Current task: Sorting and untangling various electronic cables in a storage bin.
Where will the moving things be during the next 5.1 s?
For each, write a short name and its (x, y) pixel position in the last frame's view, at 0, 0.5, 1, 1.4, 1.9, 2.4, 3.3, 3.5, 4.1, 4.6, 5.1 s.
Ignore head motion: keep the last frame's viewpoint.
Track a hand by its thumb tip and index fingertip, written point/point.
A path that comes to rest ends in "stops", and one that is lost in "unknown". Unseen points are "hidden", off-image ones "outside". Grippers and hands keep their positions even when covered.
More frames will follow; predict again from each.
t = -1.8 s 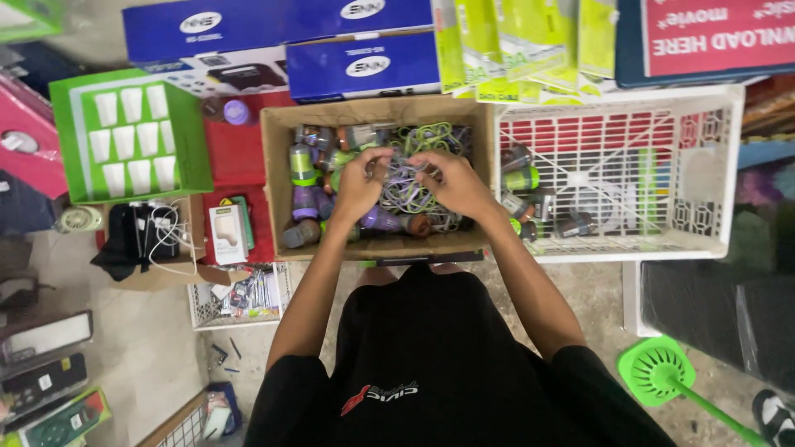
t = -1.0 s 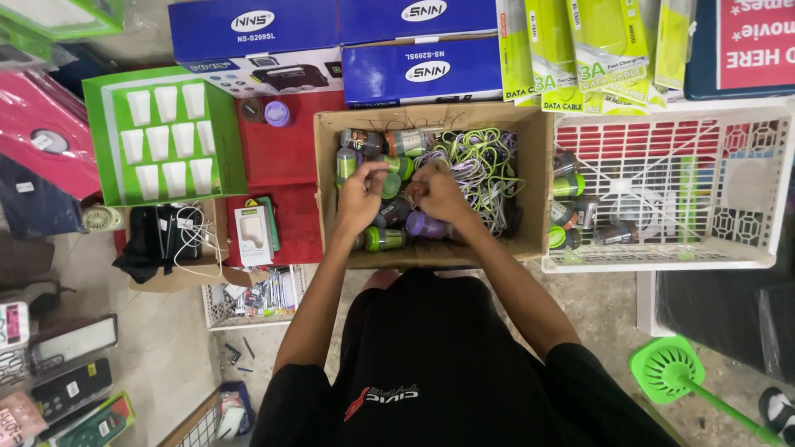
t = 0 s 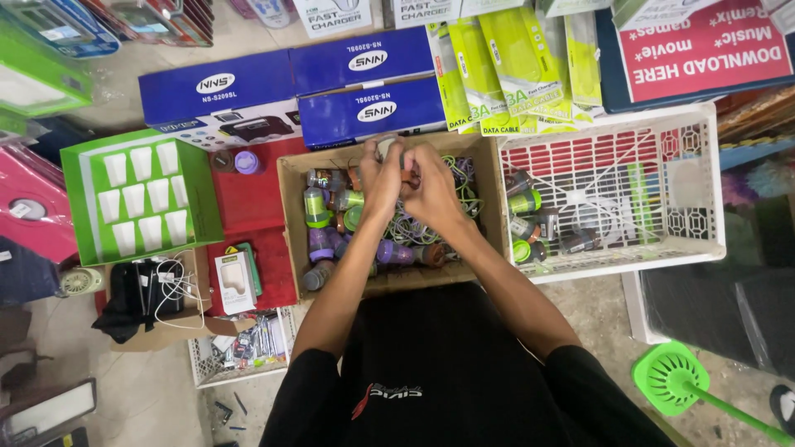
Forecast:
small clear plastic container: (389, 150) (390, 139) (399, 70) (387, 78) (382, 85) stops
round brown lid: (409, 174) (404, 158) (429, 63) (415, 78) (410, 83) stops
white USB cable: hidden hidden hidden hidden hidden (430, 190) (435, 177) (444, 162) (449, 99) (518, 66) (432, 145)
left hand: (397, 144)/(397, 137) (383, 122)/(379, 125) (400, 79)/(391, 49) (400, 97)/(392, 51) (373, 134)/(360, 108) (412, 195)/(410, 180) (405, 189)/(406, 172) (433, 179)/(423, 137) (417, 112)/(424, 83) (422, 155)/(423, 158) (377, 76)/(403, 71)
right hand: (405, 183)/(411, 168) (404, 160)/(412, 150) (420, 76)/(437, 32) (419, 88)/(410, 71) (437, 109)/(429, 91) (448, 186)/(443, 176) (465, 175)/(462, 164) (464, 160)/(462, 147) (442, 172)/(463, 84) (534, 73)/(526, 52) (446, 152)/(437, 151)

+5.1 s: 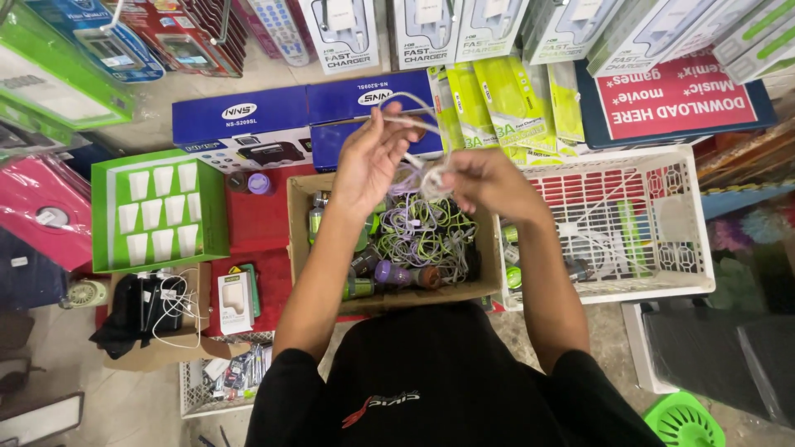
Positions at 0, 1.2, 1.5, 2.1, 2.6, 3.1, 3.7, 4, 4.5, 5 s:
white USB cable: (430, 174) (494, 125) (452, 142) (436, 174) (420, 157) (367, 171) (369, 165) (421, 197) (442, 175) (413, 165)
left hand: (382, 113)/(404, 109) (444, 175)/(436, 129) (426, 163)/(408, 116) (414, 174)/(414, 149) (423, 171)/(405, 125) (360, 166)/(373, 134) (364, 154)/(373, 134) (425, 168)/(440, 160) (437, 165)/(449, 147) (411, 145)/(417, 136)
right hand: (442, 181)/(434, 180) (502, 135)/(481, 130) (464, 157)/(440, 148) (441, 181)/(454, 169) (420, 192)/(429, 163) (405, 163)/(407, 134) (419, 171)/(417, 164) (432, 166)/(431, 149) (468, 171)/(467, 152) (444, 196)/(441, 148)

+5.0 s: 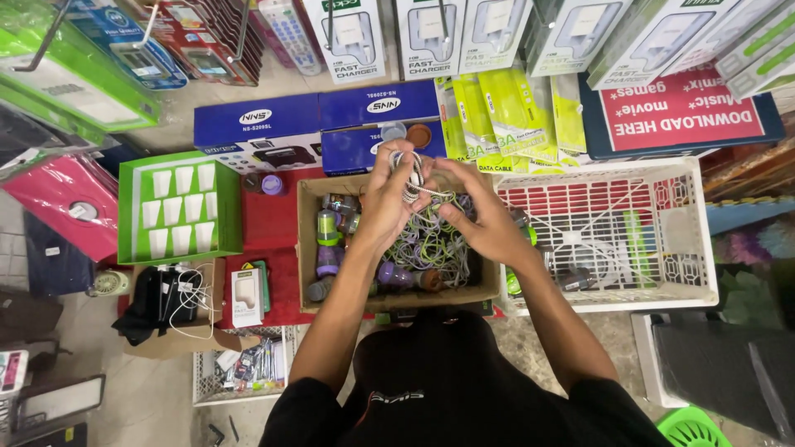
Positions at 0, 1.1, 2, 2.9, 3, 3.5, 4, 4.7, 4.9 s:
white USB cable: (409, 175) (425, 201) (425, 192) (417, 193) (423, 194) (417, 203) (428, 192) (417, 191) (414, 195)
left hand: (408, 156)/(413, 148) (440, 219)/(431, 160) (428, 174)/(446, 171) (398, 168)/(432, 157) (430, 181)/(436, 161) (407, 188)/(416, 154) (433, 193)/(417, 148) (390, 164)/(432, 157) (413, 167)/(433, 163)
right hand: (436, 206)/(435, 160) (432, 199)/(437, 174) (443, 190)/(442, 177) (436, 178)/(435, 155) (448, 170)/(442, 160) (446, 187)/(445, 158) (441, 201)/(440, 158) (426, 203)/(422, 168) (417, 225)/(419, 171)

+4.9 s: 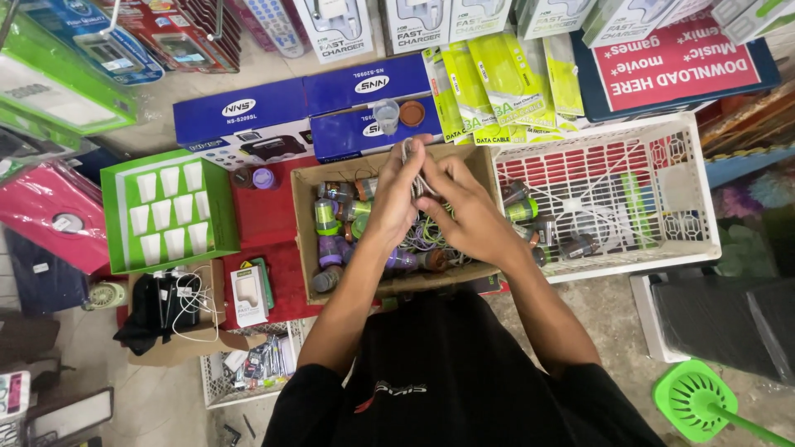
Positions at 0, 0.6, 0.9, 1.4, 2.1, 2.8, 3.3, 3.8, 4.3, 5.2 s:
white USB cable: (415, 174) (378, 168) (408, 187) (416, 193) (414, 174) (411, 165) (400, 164) (409, 155) (409, 154) (417, 170)
left hand: (412, 145)/(431, 139) (357, 132)/(384, 136) (387, 145)/(411, 133) (382, 148)/(439, 153) (401, 151)/(419, 142) (387, 150)/(421, 148) (354, 145)/(393, 140) (377, 141)/(403, 112) (388, 140)/(400, 126) (427, 178)/(435, 148)
right hand: (420, 205)/(419, 148) (458, 179)/(454, 168) (441, 174)/(436, 155) (426, 180)/(418, 168) (431, 191)/(424, 170) (413, 190)/(421, 172) (408, 198)/(428, 164) (432, 172)/(446, 159) (442, 173)/(443, 160) (430, 178)/(431, 134)

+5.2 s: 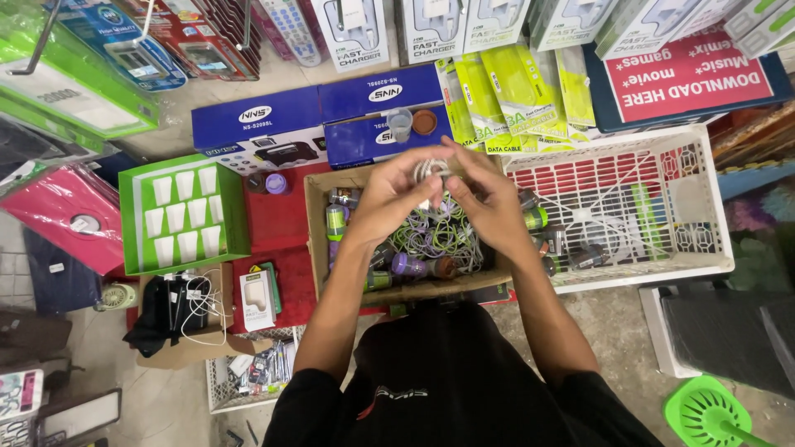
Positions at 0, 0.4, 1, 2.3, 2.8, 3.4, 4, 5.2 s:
white USB cable: (431, 175) (446, 171) (399, 145) (426, 176) (434, 202) (436, 177) (440, 179) (424, 151)
left hand: (441, 183)/(449, 154) (434, 186)/(456, 161) (405, 156)/(389, 119) (442, 172)/(450, 154) (429, 176)/(446, 154) (421, 166)/(435, 143) (436, 172)/(434, 149) (410, 162)/(417, 139)
right hand: (444, 182)/(446, 140) (472, 151)/(478, 142) (437, 228)/(421, 229) (439, 211)/(441, 192) (442, 194)/(457, 166) (440, 192)/(445, 164) (438, 195)/(444, 152) (425, 156)/(427, 127)

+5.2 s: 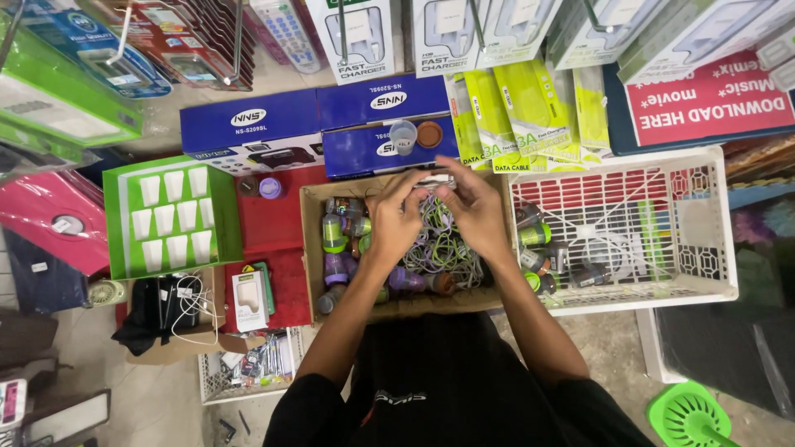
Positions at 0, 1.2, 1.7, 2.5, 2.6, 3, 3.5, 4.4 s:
small clear plastic container: (402, 137) (402, 133) (416, 153) (420, 162) (418, 158) (404, 130) stops
white USB cable: (434, 183) (376, 173) (380, 160) (404, 173) (403, 166) (390, 142) (363, 164) (405, 198)
left hand: (418, 191)/(426, 168) (376, 156)/(380, 156) (416, 150)/(389, 145) (417, 182)/(418, 144) (411, 177)/(416, 139) (415, 144)/(395, 120) (385, 153)/(365, 142) (423, 191)/(419, 187)
right hand: (435, 190)/(438, 158) (412, 120)/(411, 114) (423, 161)/(411, 151) (429, 154)/(431, 141) (426, 151)/(429, 144) (442, 126)/(441, 125) (439, 142)/(439, 137) (433, 192)/(429, 197)

